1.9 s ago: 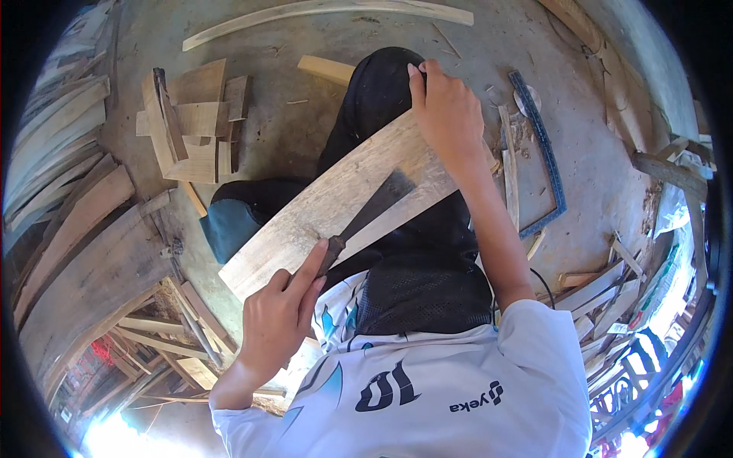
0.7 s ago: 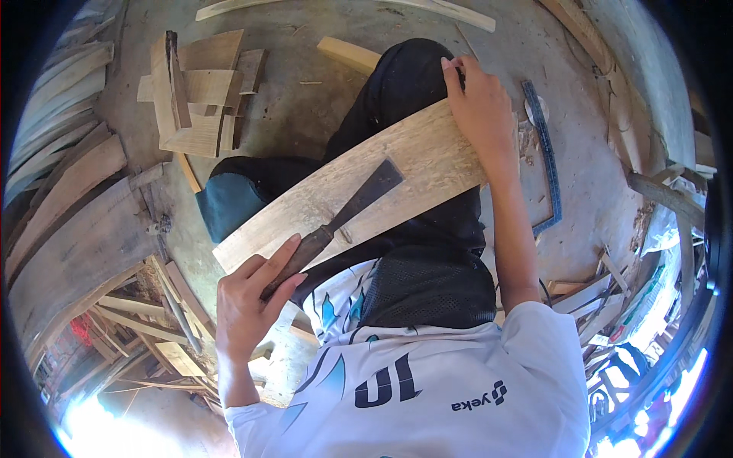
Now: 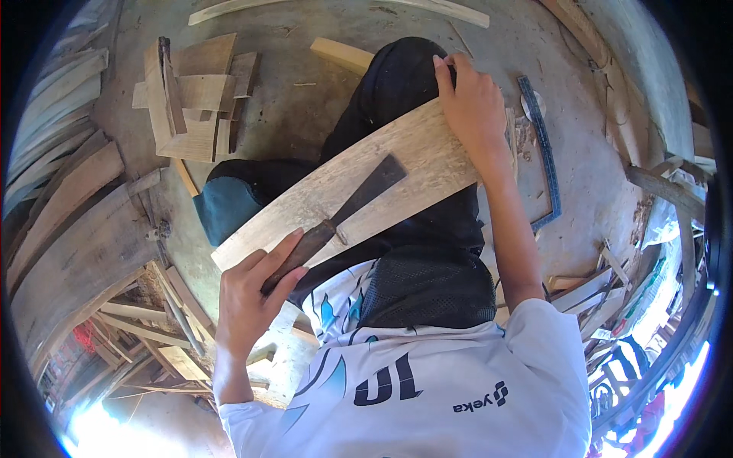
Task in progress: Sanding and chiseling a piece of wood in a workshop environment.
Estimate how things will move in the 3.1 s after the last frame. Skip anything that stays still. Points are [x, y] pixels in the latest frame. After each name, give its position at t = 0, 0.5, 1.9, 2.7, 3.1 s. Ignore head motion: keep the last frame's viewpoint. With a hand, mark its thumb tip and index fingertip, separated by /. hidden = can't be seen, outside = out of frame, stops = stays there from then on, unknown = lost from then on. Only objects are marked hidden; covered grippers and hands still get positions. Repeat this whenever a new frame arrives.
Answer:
wide chisel with dark handle: [333, 223] [339, 219] [327, 236] [330, 237] [325, 240]
wide light wooden plank with a knot: [360, 189] [358, 188] [347, 194] [328, 217] [328, 217]
left hand: [299, 274]/[294, 234] [307, 272]/[301, 228] [305, 285]/[294, 245] [133, 355]/[122, 296] [149, 409]/[95, 314]
right hand: [437, 62]/[452, 68] [440, 61]/[452, 66] [446, 57]/[458, 64] [332, 252]/[319, 233] [330, 251]/[310, 234]

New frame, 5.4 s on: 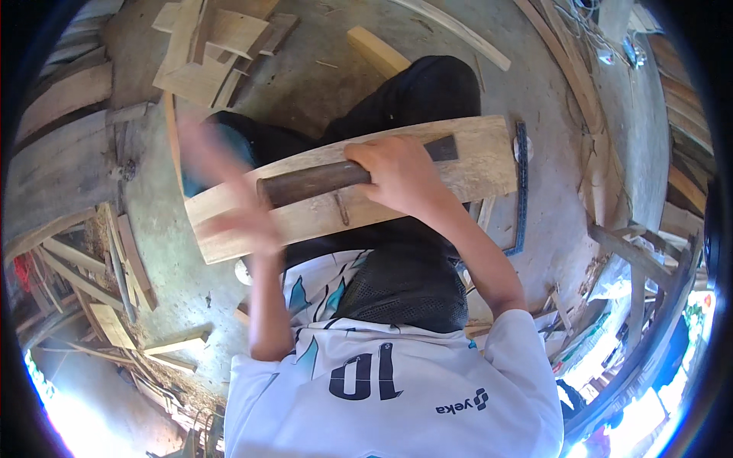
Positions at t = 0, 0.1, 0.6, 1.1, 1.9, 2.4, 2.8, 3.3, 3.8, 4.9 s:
wide chisel with dark handle: [357, 172] [379, 170] [383, 168] [386, 162] [340, 190] [245, 227] [270, 228] [301, 253] [312, 265] [293, 258]
wide light wooden plank with a knot: [349, 187] [349, 187] [349, 187] [349, 187] [349, 187] [336, 189] [334, 190] [338, 190] [329, 161] [329, 158]
left hand: [175, 266]/[143, 149] [205, 249]/[179, 126] [184, 264]/[147, 155] [201, 277]/[143, 166] [315, 233]/[306, 171] [223, 271]/[217, 230] [242, 266]/[245, 228] [306, 284]/[304, 246] [317, 305]/[309, 259] [294, 284]/[291, 246]
right hand: [365, 184]/[357, 161] [379, 181]/[372, 159] [387, 175]/[379, 155] [389, 173]/[381, 150] [332, 208]/[320, 185] [461, 69]/[468, 72] [445, 75]/[454, 77] [282, 143]/[300, 136] [270, 156]/[285, 139] [265, 143]/[281, 125]

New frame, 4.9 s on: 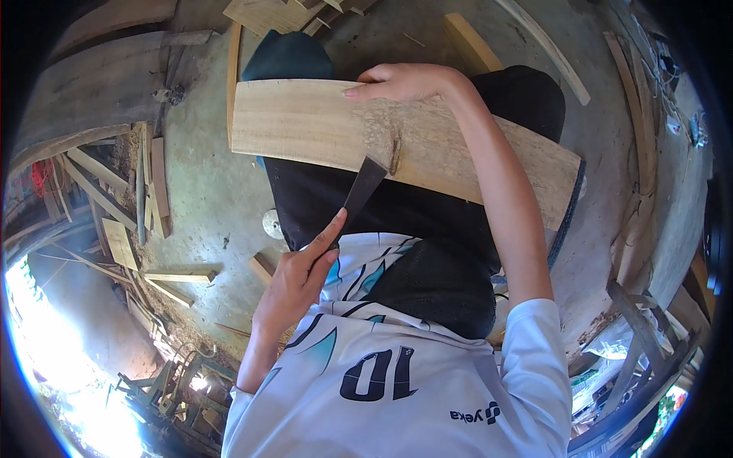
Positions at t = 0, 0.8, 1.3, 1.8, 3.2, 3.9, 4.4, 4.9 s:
wide chisel with dark handle: [339, 227] [345, 226] [345, 231] [354, 223] [345, 224] [328, 212] [331, 220] [335, 229]
left hand: [332, 254]/[340, 214] [339, 249]/[347, 213] [341, 254]/[348, 215] [346, 254]/[351, 214] [337, 248]/[345, 212] [314, 235]/[331, 201] unknown
right hand: [342, 100]/[358, 87] [345, 98]/[362, 84] [345, 88]/[360, 81] stops

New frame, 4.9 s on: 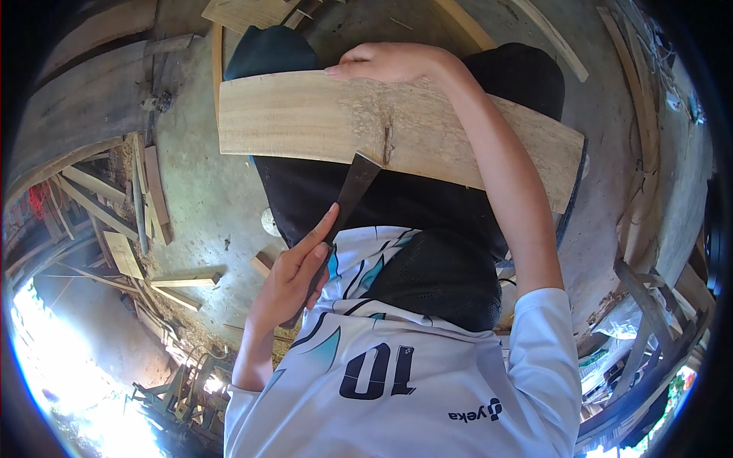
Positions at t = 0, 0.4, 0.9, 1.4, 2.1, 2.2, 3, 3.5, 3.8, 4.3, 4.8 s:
wide chisel with dark handle: [331, 226] [332, 226] [334, 228] [344, 230] [358, 229] [357, 225] [356, 225] [353, 228] [356, 224] stops
left hand: [324, 247]/[333, 211] [327, 247]/[335, 211] [328, 249]/[336, 213] [338, 249]/[344, 214] [353, 250]/[353, 213] [350, 249]/[353, 213] [350, 248]/[354, 210] [350, 248]/[350, 209] [353, 248]/[352, 208] [351, 241]/[352, 204] [356, 242]/[355, 201]

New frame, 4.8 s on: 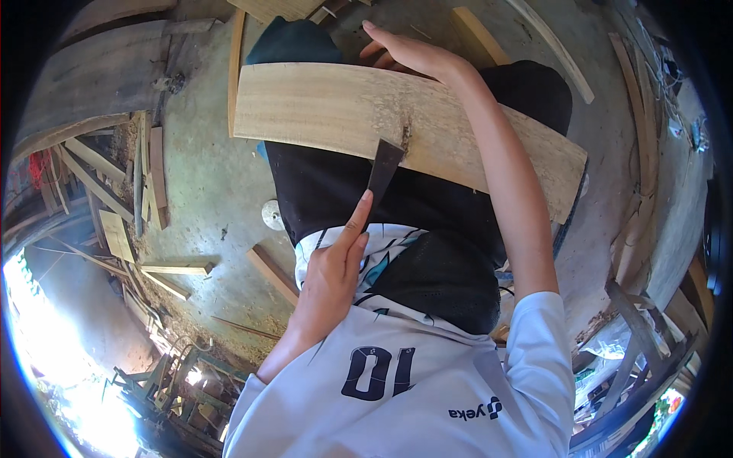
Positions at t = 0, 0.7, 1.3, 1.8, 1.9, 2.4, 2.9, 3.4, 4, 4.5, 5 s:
wide chisel with dark handle: [366, 215] [364, 215] [352, 222] [358, 217] [358, 224] [362, 219] [366, 207] [366, 206] [367, 220] [364, 190] [364, 172]
left hand: [362, 235]/[364, 195] [356, 242]/[359, 201] [348, 240]/[350, 200] [353, 240]/[359, 199] [354, 241]/[360, 200] [356, 238]/[361, 198] [360, 233]/[364, 193] [358, 227]/[364, 192] [361, 228]/[367, 195] [355, 203]/[361, 172] [356, 180]/[363, 150]
right hand: [358, 29]/[362, 57] [359, 48]/[377, 68] [361, 55]/[373, 70] [431, 67]/[451, 102] stops

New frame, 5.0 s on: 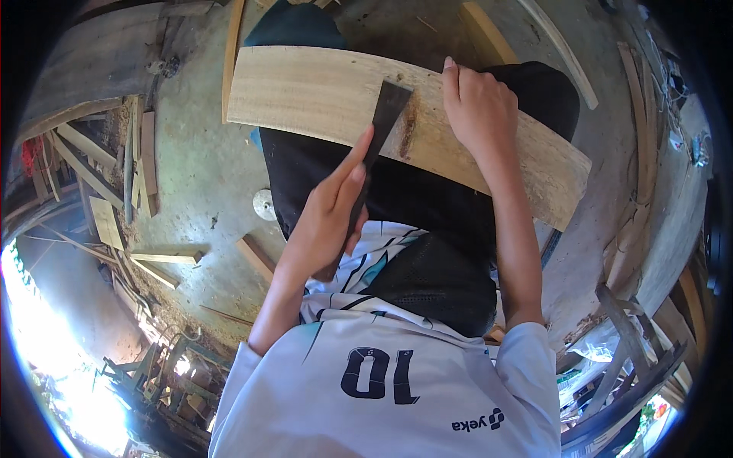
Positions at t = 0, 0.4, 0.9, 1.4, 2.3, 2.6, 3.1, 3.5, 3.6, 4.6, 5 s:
wide chisel with dark handle: [366, 166] [357, 188] [284, 155] [338, 193] [308, 171] [294, 140] [291, 137] [293, 137] [293, 137] [289, 134] [288, 130]
wide light wooden plank with a knot: [410, 114] [414, 113] [409, 115] [414, 115] [416, 118] [418, 120] [420, 120] stops
left hand: [358, 174]/[366, 143] [349, 197]/[355, 165] [309, 171]/[288, 124] [340, 221]/[353, 175] [303, 189]/[343, 151] [300, 158]/[346, 133] [279, 148]/[343, 128] [282, 153]/[348, 129] [282, 154]/[347, 129] [266, 142]/[346, 128] [271, 145]/[345, 127]
right hand: [447, 63]/[457, 94] [451, 63]/[460, 96] [422, 158]/[404, 113] [445, 74]/[445, 70] [445, 71]/[448, 70] [443, 73]/[444, 71] [438, 71]/[441, 74] [437, 69]/[441, 76] [437, 70]/[441, 77] [436, 68]/[441, 77] [436, 67]/[443, 84]

